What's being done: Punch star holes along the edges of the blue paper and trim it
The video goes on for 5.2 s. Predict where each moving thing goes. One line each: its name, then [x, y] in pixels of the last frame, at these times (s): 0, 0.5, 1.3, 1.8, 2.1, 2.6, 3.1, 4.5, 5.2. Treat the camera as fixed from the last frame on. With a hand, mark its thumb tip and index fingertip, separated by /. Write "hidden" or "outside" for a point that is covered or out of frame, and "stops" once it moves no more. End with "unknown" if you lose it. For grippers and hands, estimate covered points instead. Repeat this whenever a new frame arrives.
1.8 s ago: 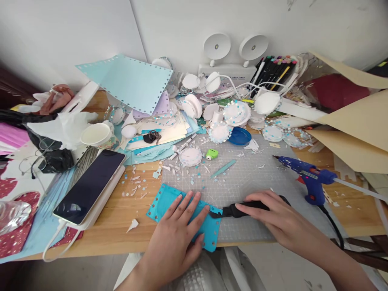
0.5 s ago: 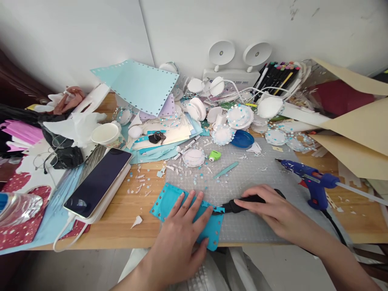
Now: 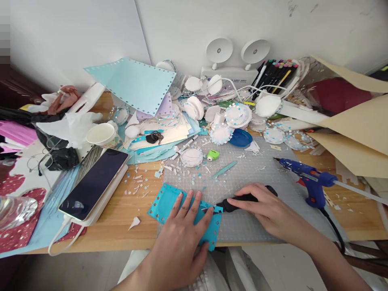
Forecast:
blue paper with star holes: [186, 217] [186, 216] [186, 217] [185, 217] [185, 217] [185, 217] [190, 225] stops
black utility knife: [244, 200] [246, 204] [246, 212] [245, 212] [242, 210] [239, 206] [242, 215] [242, 211] [238, 210]
left hand: [200, 241]/[215, 210] [201, 242]/[215, 208] [200, 242]/[212, 211] [196, 234]/[205, 205] unknown
right hand: [252, 204]/[230, 203] [251, 209]/[230, 203] [254, 217]/[232, 210] [254, 219]/[231, 211] [249, 216]/[228, 210] [246, 210]/[225, 206] [251, 219]/[227, 215] [250, 218]/[229, 212] [249, 215]/[226, 213]

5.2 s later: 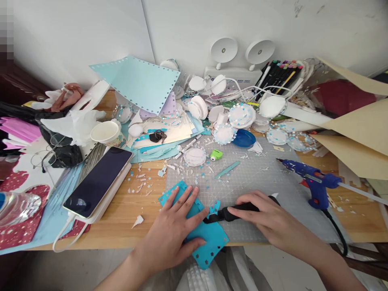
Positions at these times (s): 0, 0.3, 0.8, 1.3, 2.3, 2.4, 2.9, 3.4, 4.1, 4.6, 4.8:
black utility knife: [242, 210] [240, 209] [242, 209] [241, 209] [242, 210] [242, 209] [245, 213] [247, 214] [242, 209] [238, 205] [236, 203]
left hand: [201, 240]/[211, 212] [201, 241]/[211, 212] [202, 242]/[211, 208] [201, 242]/[212, 212] [201, 242]/[212, 217] [200, 241]/[213, 217] [199, 242]/[213, 219] [196, 242]/[212, 223] [196, 245]/[212, 222] [196, 244]/[215, 214] [198, 242]/[212, 210]
right hand: [252, 215]/[229, 213] [250, 213]/[227, 211] [248, 214]/[226, 210] [250, 214]/[227, 210] [248, 213]/[226, 211] [250, 212]/[227, 210] [255, 219]/[231, 212] [254, 221]/[231, 212] [250, 215]/[227, 209] [246, 208]/[222, 203] [242, 208]/[218, 202]

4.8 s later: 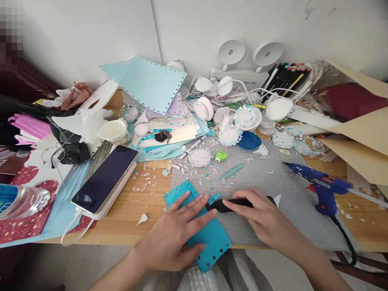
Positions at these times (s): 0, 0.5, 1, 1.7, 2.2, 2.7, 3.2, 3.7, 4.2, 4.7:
black utility knife: [240, 205] [238, 200] [238, 201] [230, 191] [227, 191] [228, 193] [225, 187] [224, 185] [222, 182] [231, 182]
left hand: [201, 243]/[216, 211] [201, 229]/[203, 195] [202, 229]/[203, 197] unknown
right hand: [246, 210]/[223, 203] [242, 204]/[219, 198] [243, 206]/[220, 200] [233, 194]/[212, 189] [230, 194]/[210, 189] [231, 198]/[209, 189] [230, 191]/[208, 184] [230, 189]/[208, 183] [229, 185]/[208, 183] [242, 185]/[219, 180]

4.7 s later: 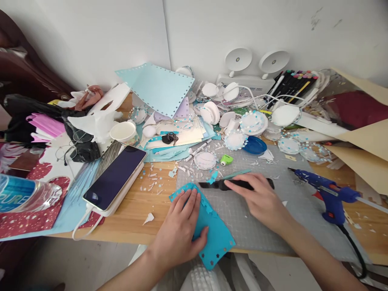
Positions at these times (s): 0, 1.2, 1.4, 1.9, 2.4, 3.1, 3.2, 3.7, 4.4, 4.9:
blue paper with star holes: [202, 225] [202, 231] [201, 230] [194, 215] [193, 215] [195, 217] [196, 218] [195, 215] [199, 226] [195, 219]
black utility knife: [236, 185] [259, 202] [259, 203] [256, 205] [256, 203] [253, 192] stops
small blue paper scrap: [213, 177] [226, 189] [227, 194] [229, 206] [229, 197] [229, 186] [229, 183] [216, 190] [193, 202] [175, 181]
left hand: [204, 229]/[202, 196] [184, 192]/[182, 197] [184, 191]/[181, 195] [206, 275]/[208, 258] [202, 249]/[202, 248] [198, 229]/[199, 228] [199, 227]/[199, 224] [193, 235]/[197, 238] [197, 186]/[202, 193] [167, 163]/[168, 158]
right hand: [248, 189]/[225, 182] [234, 189]/[232, 192] [232, 185]/[231, 191] [228, 191]/[227, 189] [232, 198]/[233, 202] [236, 177]/[236, 179] [235, 178]/[236, 180] [230, 185]/[231, 189] [199, 195]/[198, 203] [247, 204]/[238, 190]

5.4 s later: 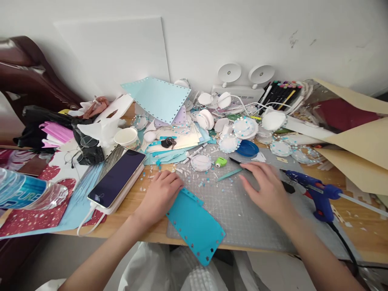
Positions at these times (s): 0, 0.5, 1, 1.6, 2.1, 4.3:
blue paper with star holes: [195, 224] [195, 228] [210, 223] [210, 227] [198, 216] [199, 217]
small green hole punch: [221, 162] [221, 162] [221, 162] [220, 161] [215, 176] [204, 189]
narrow blue paper strip: [193, 197] [197, 177] [171, 158] [165, 169] stops
left hand: [181, 186]/[182, 189] [184, 183]/[188, 187] [162, 164]/[166, 158] [205, 195]/[190, 195] [198, 181]/[186, 192] unknown
right hand: [243, 176]/[240, 166] [198, 215]/[200, 199] [218, 208]/[232, 221] [217, 165]/[220, 160] [214, 175]/[211, 174] [201, 200]/[202, 188]

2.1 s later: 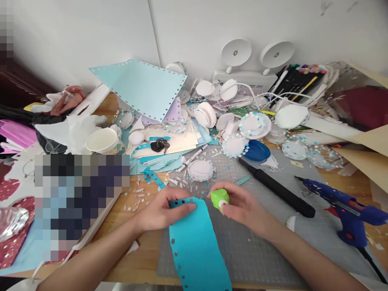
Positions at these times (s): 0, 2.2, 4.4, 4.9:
small green hole punch: [219, 199] [206, 214] stops
right hand: [219, 200]/[214, 195] [201, 229]/[202, 210] stops

